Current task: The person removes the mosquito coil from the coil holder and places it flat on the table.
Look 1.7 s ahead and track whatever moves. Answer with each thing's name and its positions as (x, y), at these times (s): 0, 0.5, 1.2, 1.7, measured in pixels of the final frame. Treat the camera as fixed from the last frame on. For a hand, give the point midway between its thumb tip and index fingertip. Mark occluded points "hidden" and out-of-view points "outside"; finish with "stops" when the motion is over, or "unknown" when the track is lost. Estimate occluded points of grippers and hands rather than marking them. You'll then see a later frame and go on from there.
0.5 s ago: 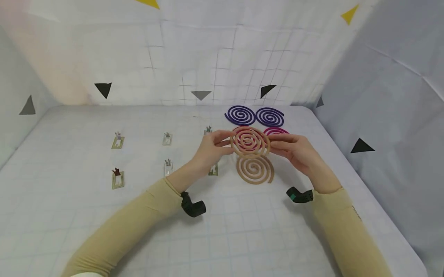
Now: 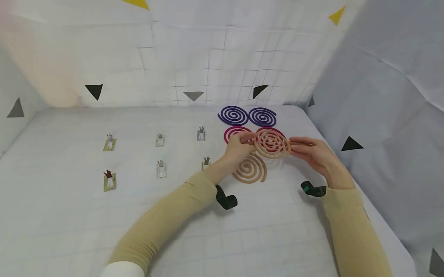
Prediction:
tan mosquito coil: (271, 143) (280, 153) (283, 162) (284, 165)
left hand: (261, 142) (272, 150) (274, 158) (272, 159)
right hand: (296, 143) (302, 148) (304, 153) (304, 153)

